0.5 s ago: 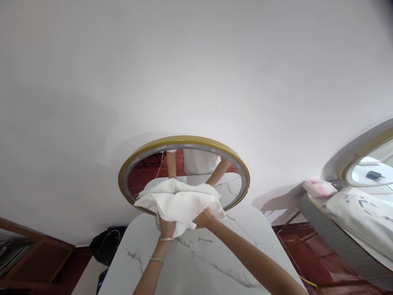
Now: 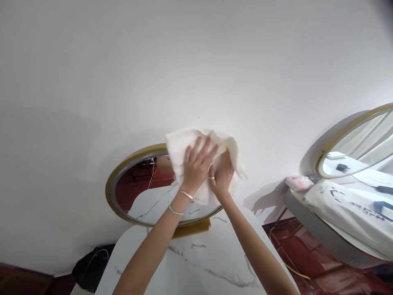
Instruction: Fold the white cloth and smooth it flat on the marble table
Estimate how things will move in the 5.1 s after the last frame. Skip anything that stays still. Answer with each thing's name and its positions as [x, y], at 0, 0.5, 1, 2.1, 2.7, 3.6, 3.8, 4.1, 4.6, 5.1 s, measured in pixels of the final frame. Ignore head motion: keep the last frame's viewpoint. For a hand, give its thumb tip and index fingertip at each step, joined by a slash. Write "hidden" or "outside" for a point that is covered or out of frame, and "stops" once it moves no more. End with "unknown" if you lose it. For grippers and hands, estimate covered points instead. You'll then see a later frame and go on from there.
white cloth: [206, 160] [220, 219] [216, 252] [217, 257] [217, 261] [251, 271] [263, 251] [267, 216] outside [257, 278]
left hand: [208, 161]/[215, 149] [205, 225]/[212, 221] [200, 279]/[210, 265] [237, 288]/[233, 289] [234, 286]/[234, 286] [211, 266]/[207, 272] [216, 244]/[209, 253] [217, 218]/[210, 220] outside [209, 233]/[214, 229]
right hand: [213, 172]/[223, 158] [233, 225]/[238, 212] [239, 248]/[236, 252] [236, 280]/[238, 278] [237, 279]/[239, 283] [295, 237]/[293, 236] [295, 208]/[294, 207] [316, 185]/[314, 184] [375, 274]/[375, 264] [260, 213]/[263, 212]

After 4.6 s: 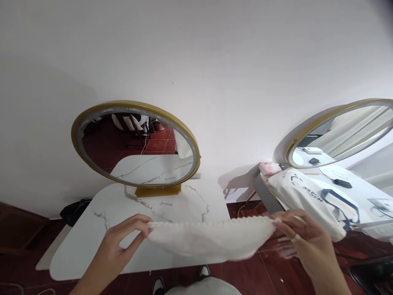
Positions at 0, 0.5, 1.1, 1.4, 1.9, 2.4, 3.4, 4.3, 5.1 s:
white cloth: [211, 240] [203, 229] [200, 223] [200, 218] [197, 213] [199, 212] [200, 215] [203, 226] [199, 224]
left hand: [150, 230]/[148, 237] [174, 195]/[180, 193] [174, 200]/[177, 198] [190, 205]/[185, 194] [188, 186]/[184, 183] [191, 211]/[192, 198] [192, 235]/[192, 219] [199, 254]/[197, 230] [192, 245]/[192, 227]
right hand: [272, 221]/[278, 217] [221, 185]/[225, 185] [209, 211]/[205, 202] [195, 205]/[195, 195] [193, 186]/[194, 181] [204, 203]/[207, 191] [207, 223]/[211, 208] [209, 242]/[213, 222] [204, 239]/[207, 220]

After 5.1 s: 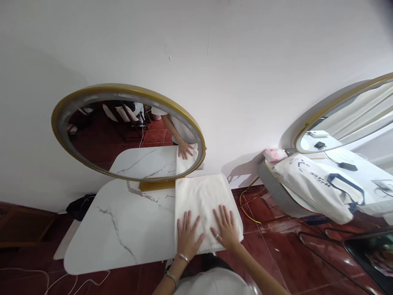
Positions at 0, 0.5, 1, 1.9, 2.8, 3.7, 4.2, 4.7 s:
white cloth: [206, 213] [200, 222] [198, 221] [164, 220] [135, 229] [126, 217] [123, 215] [126, 213]
left hand: [201, 233]/[199, 217] [178, 192]/[177, 191] [191, 197]/[189, 186] [184, 200]/[186, 189] [161, 208]/[163, 197] [129, 195]/[130, 186] [120, 196]/[115, 189] [125, 191]/[123, 183]
right hand: [212, 227]/[214, 210] [209, 235]/[211, 218] [203, 229]/[206, 213] [164, 248]/[164, 227] [133, 264]/[133, 239] [133, 195]/[138, 185] [128, 194]/[131, 185] [126, 187]/[130, 181]

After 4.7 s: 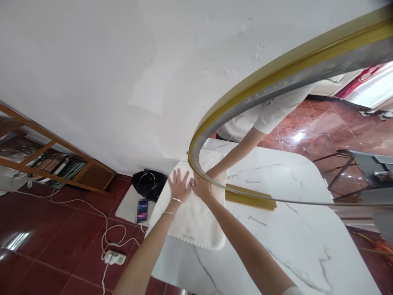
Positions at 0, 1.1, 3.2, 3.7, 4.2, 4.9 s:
white cloth: [190, 209] [187, 207] [231, 229] [235, 237] [266, 264] outside
left hand: [189, 182]/[187, 172] [181, 212]/[178, 198] [213, 241]/[215, 228] unknown
right hand: [192, 178]/[194, 171] [187, 233]/[186, 211] [228, 256]/[223, 245] [227, 275]/[222, 258] [237, 281]/[234, 263] unknown

